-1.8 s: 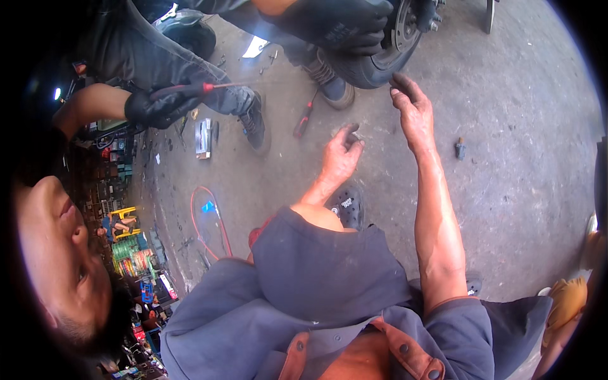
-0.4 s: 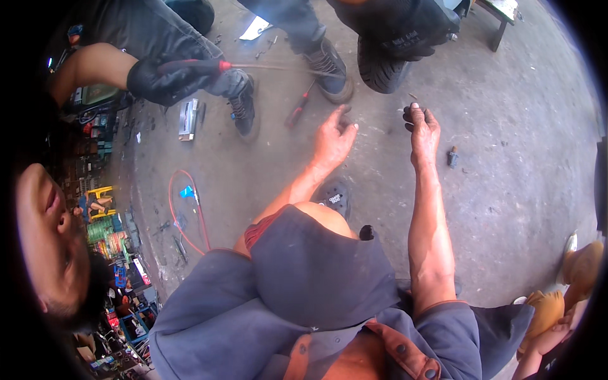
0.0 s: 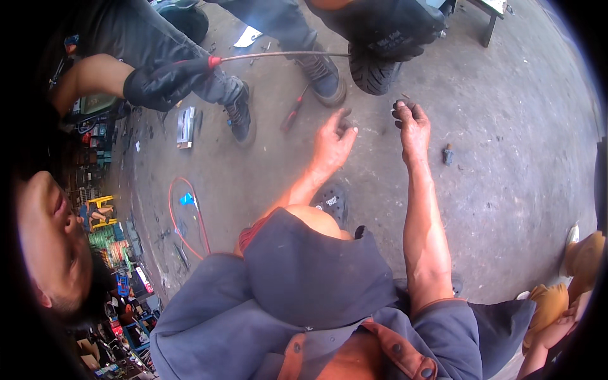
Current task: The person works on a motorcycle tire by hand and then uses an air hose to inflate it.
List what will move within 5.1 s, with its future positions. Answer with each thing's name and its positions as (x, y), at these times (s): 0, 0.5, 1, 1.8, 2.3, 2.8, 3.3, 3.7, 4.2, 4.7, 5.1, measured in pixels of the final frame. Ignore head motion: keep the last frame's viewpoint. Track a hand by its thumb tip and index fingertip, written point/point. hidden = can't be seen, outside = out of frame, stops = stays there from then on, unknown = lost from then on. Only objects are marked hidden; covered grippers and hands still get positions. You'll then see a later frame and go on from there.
left hand: (355, 126)/(348, 106) (355, 114)/(344, 92) (358, 116)/(348, 95) (353, 170)/(352, 174) (347, 155)/(347, 155) (354, 157)/(350, 156) (396, 158)/(388, 155) (453, 319)/(439, 299) (527, 353)/(513, 318) unknown
right hand: (401, 101)/(399, 101) (401, 103)/(398, 102) (399, 103)/(397, 103) (396, 103)/(395, 108) (399, 105)/(397, 105) (413, 106)/(408, 116) (485, 190)/(469, 198) (493, 337)/(479, 325) outside outside outside

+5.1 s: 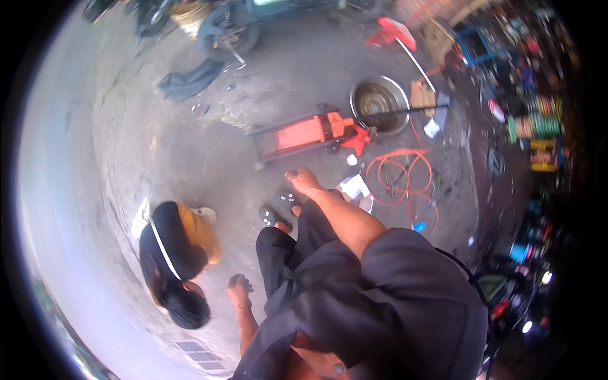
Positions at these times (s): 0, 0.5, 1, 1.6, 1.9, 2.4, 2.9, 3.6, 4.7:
orange air hose with red inflator end: (404, 176) (404, 176) (404, 176) (404, 176) (404, 176) (404, 176) (412, 159) (407, 211) (415, 306)
left hand: (242, 273)/(243, 271) (232, 217)/(231, 216) (274, 158)/(272, 158) (372, 155)/(369, 152) (377, 182)/(375, 179) (385, 180)/(386, 176) (417, 178)/(418, 178) (403, 214)/(404, 212) (379, 320)/(381, 320)
right hand: (286, 170)/(297, 169) (351, 222)/(351, 227) (364, 218)/(359, 220) (342, 259)/(335, 256) (336, 274)/(330, 270) (344, 228)/(340, 226) (342, 207)/(337, 205) (364, 220)/(358, 216) (332, 289)/(323, 284)

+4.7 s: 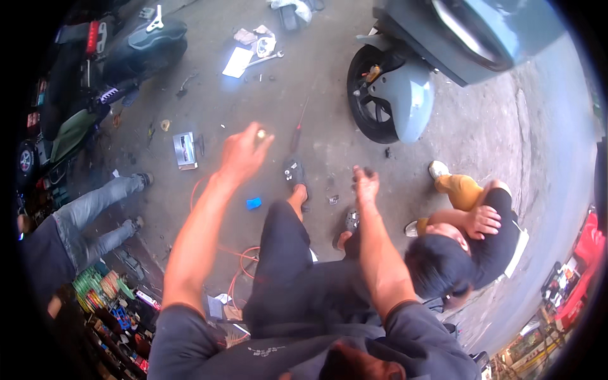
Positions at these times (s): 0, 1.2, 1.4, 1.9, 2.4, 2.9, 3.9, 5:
orange air hose with red inflator end: (196, 190) (287, 122) (287, 122) (287, 122) (287, 122) (287, 122) (287, 122) (304, 125)
left hand: (273, 137)/(264, 132) (367, 112)/(363, 101) (378, 116)/(376, 108) (382, 112)/(377, 111) (379, 111)/(376, 110) (378, 112)/(373, 109) (380, 111)/(374, 113) (347, 115)/(346, 109)
right hand: (356, 166)/(366, 166) (414, 134)/(407, 122) (411, 126)/(399, 115) (393, 108)/(395, 99) (392, 111)/(394, 102) (387, 111)/(393, 99) (398, 108)/(395, 96) (401, 115)/(397, 103)

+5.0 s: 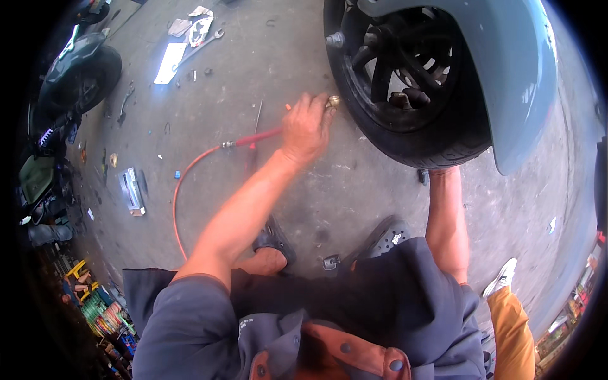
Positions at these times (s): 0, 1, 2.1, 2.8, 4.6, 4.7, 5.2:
orange air hose with red inflator end: (226, 144) (223, 190) (264, 205) (231, 203) (231, 205) (231, 205) (236, 204)
left hand: (334, 111)/(331, 98) (382, 56)/(374, 67) (396, 81)/(399, 93) (404, 83)/(402, 87) stops
right hand: (450, 95)/(433, 71) (482, 147)/(453, 108) (485, 147)/(455, 102) (493, 155)/(468, 107) (493, 157)/(475, 102) unknown

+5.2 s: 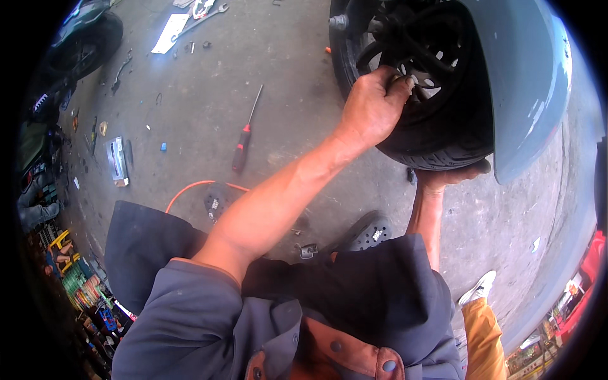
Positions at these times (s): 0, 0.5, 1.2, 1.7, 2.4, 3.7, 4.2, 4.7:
orange air hose with red inflator end: (209, 181) (211, 183) (211, 183) (207, 183) (206, 185) (197, 186) (202, 185) (205, 175)

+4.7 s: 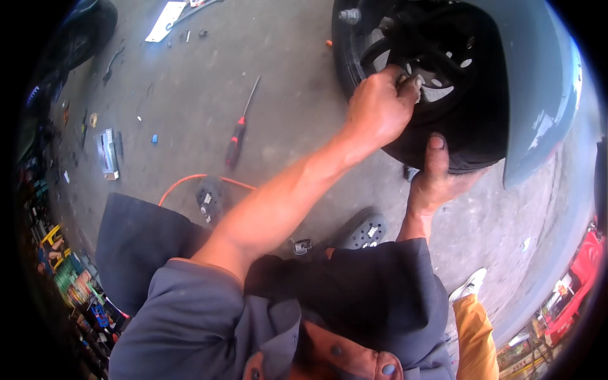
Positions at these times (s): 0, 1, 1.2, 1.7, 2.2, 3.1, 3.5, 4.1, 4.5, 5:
orange air hose with red inflator end: (203, 176) (160, 131) (106, 111) (111, 107) stops
red and black screwdriver: (239, 126) (239, 126) (239, 126) (239, 126) (239, 126) (239, 126) (248, 97) (167, 89) (168, 68) (168, 68)
left hand: (413, 80)/(403, 85) (130, 21)/(121, 29) unknown
right hand: (436, 131)/(491, 121) (440, 150)/(478, 137) (434, 152)/(469, 136) (437, 151)/(470, 138) (426, 147)/(471, 138) unknown

